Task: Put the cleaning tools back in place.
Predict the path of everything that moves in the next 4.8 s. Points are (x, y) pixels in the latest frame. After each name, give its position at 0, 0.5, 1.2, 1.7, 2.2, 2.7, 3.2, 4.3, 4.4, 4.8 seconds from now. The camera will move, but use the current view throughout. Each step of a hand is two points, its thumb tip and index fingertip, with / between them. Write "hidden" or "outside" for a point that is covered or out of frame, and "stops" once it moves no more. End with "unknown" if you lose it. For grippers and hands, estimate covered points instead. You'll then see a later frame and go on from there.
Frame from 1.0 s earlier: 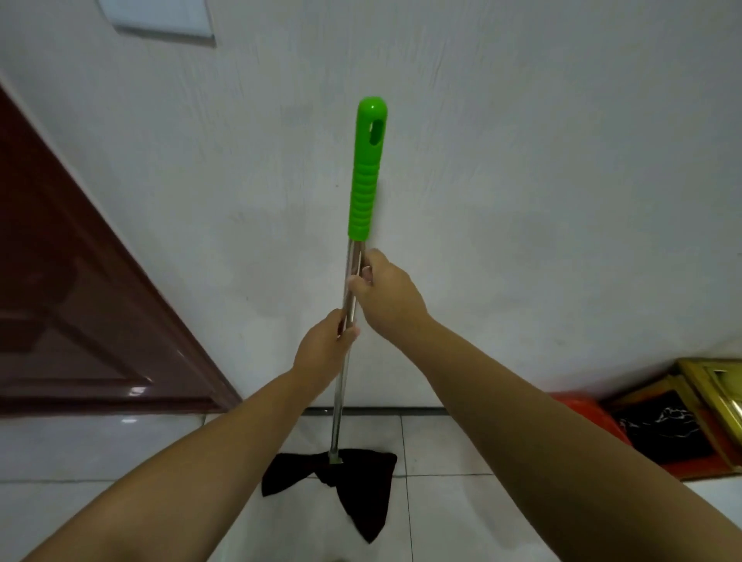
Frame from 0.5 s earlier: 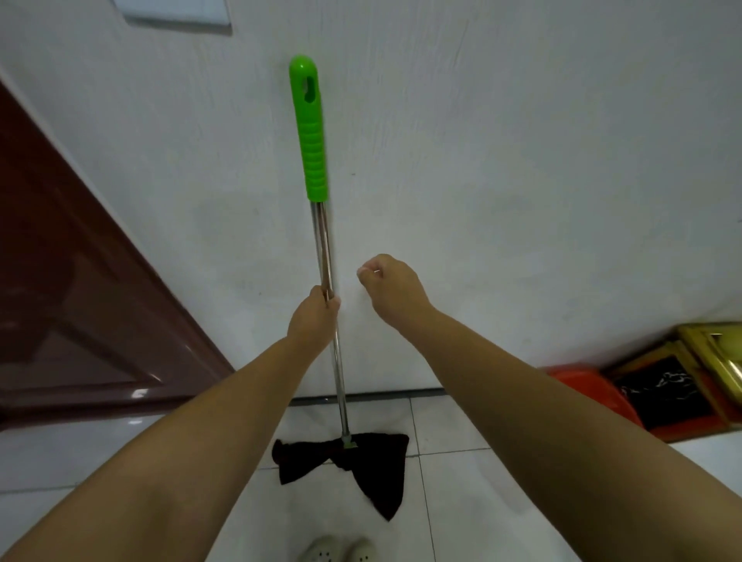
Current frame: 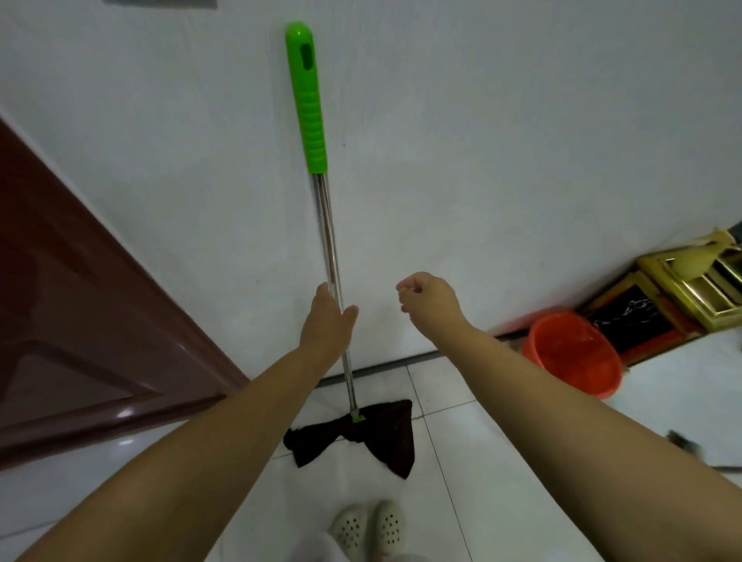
teal broom and dustpan set: (707, 461) (707, 461) (707, 461) (707, 461) (707, 461) outside outside (739, 413) (718, 401) (659, 347)
left hand: (355, 304)/(322, 285) (494, 363)/(489, 358) outside outside outside outside outside outside outside (687, 325)/(680, 318)
right hand: (406, 291)/(396, 290) (534, 372)/(526, 377) outside outside outside outside outside outside (727, 403)/(721, 403) (672, 341)/(656, 342)

